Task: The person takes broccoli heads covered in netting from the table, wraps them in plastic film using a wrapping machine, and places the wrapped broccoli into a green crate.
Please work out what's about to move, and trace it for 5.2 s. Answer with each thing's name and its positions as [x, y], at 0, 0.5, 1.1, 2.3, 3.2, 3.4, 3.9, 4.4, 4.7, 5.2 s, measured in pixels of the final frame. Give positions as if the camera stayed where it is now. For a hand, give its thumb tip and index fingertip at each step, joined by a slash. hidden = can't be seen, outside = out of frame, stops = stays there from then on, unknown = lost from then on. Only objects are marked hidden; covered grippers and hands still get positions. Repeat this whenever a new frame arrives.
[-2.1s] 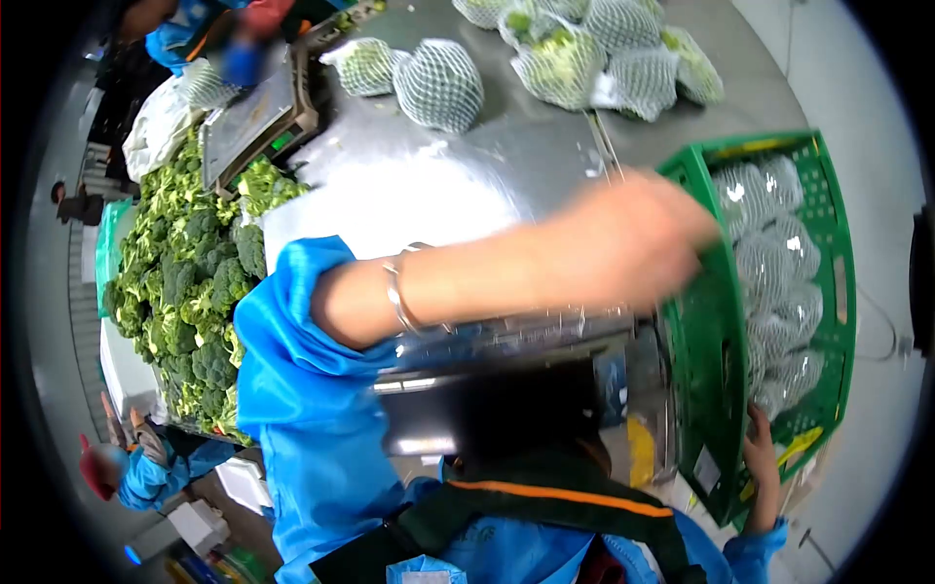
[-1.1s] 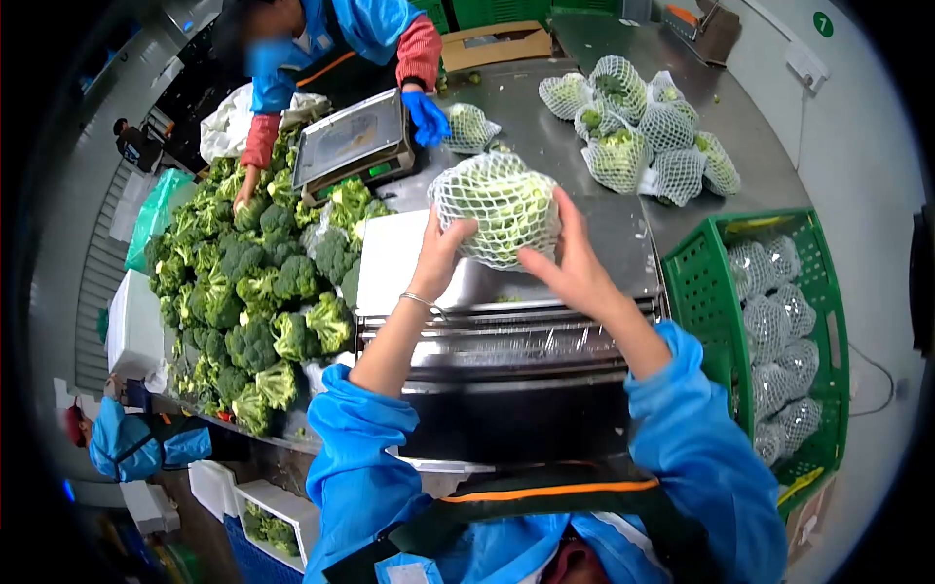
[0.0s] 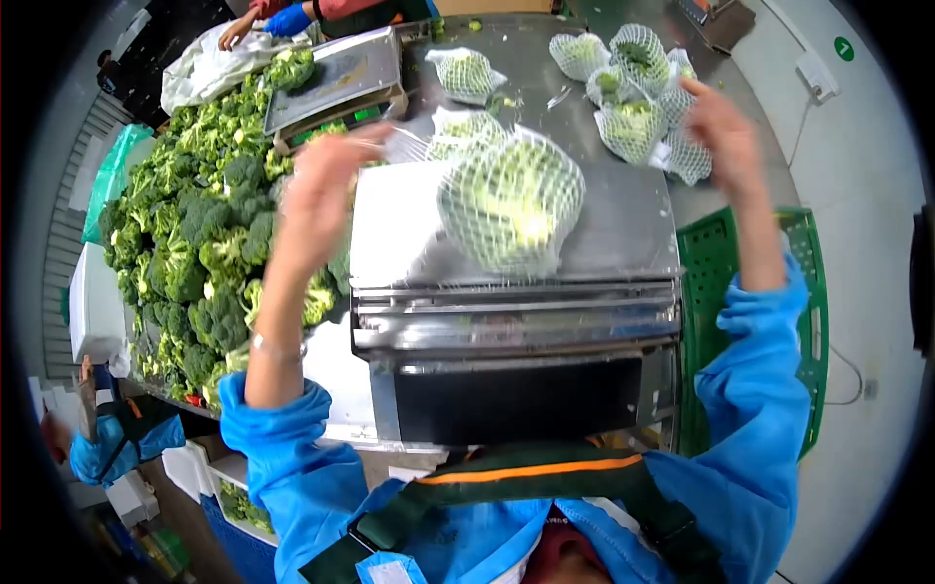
large broccoli in white netting: [511, 201] [530, 241] [548, 432] [735, 453] [781, 382] [785, 391] hidden hidden hidden hidden
broccoli in white netting: [465, 136] [465, 136] [465, 136] [465, 136] [497, 110] [531, 107] [537, 233] stops
clear plastic film sheet: [519, 182] [530, 242] [548, 432] [735, 453] [781, 382] [785, 391] hidden hidden hidden hidden
left hand: [345, 177]/[383, 158] [472, 289]/[479, 186] [462, 486]/[471, 467] [708, 430]/[721, 400] [482, 99]/[503, 79] [521, 100]/[552, 68] [442, 321]/[412, 309] [427, 329]/[437, 306] [441, 331]/[456, 304] [453, 310]/[454, 304]
right hand: [695, 128]/[680, 117] [582, 277]/[580, 204] [633, 450]/[624, 441] [764, 449]/[755, 420] [744, 364]/[755, 353] [746, 347]/[763, 327] [651, 320]/[664, 318] [651, 317]/[632, 316] [652, 309]/[632, 300] [645, 300]/[646, 297]

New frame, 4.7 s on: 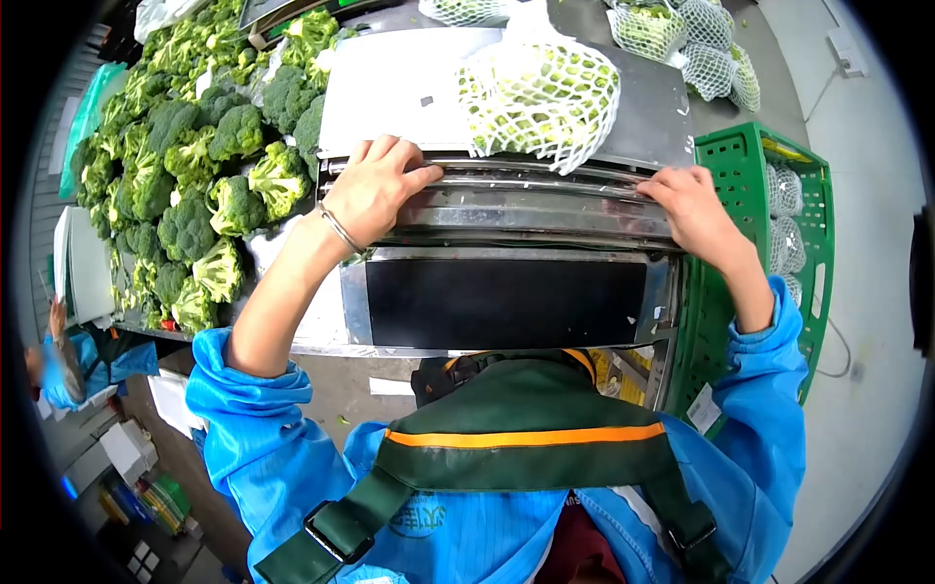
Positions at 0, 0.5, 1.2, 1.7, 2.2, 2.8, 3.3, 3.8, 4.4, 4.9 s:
broccoli in white netting: [538, 99] [538, 99] [538, 99] [538, 99] [538, 99] [538, 99] [538, 99] [580, 273] [543, 331] [518, 386]
clear plastic film sheet: hidden hidden hidden [547, 193] [542, 190] [546, 227] [538, 74] [568, 273] [542, 330] [517, 386]
left hand: [418, 203]/[438, 168] [434, 175]/[436, 170] [433, 177]/[424, 174] [442, 180]/[437, 177] [442, 179]/[437, 178] [389, 255]/[397, 260] [420, 82]/[453, 3] [480, 350]/[525, 200] [422, 314]/[440, 323] [479, 356]/[492, 362]
right hand: [668, 203]/[647, 188] [663, 188]/[663, 185] [660, 197]/[665, 195] [655, 206]/[659, 205] [651, 201]/[648, 188] [704, 282]/[706, 282] [642, 83]/[625, 25] [637, 322]/[614, 265] [642, 353]/[623, 359] [556, 367]/[556, 356]

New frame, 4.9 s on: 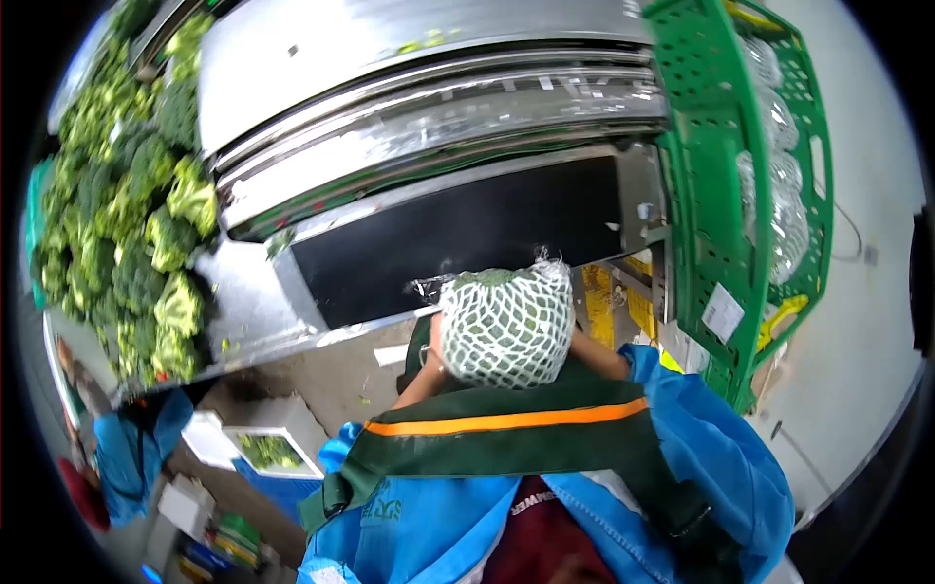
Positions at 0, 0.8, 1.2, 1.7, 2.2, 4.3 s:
broccoli in white netting: [505, 326] [851, 287] [802, 214] [807, 196] stops
broccoli in white netting: outside outside outside outside outside [497, 267]
clear plastic film sheet: [505, 326] [858, 290] [805, 215] [809, 195] stops
left hand: [452, 304]/[467, 307] [678, 386]/[723, 329] unknown
right hand: [540, 296]/[538, 283] [864, 311]/[850, 291] [818, 217]/[819, 217] [817, 203]/[824, 208] [848, 131]/[854, 114] [601, 300]/[564, 249]

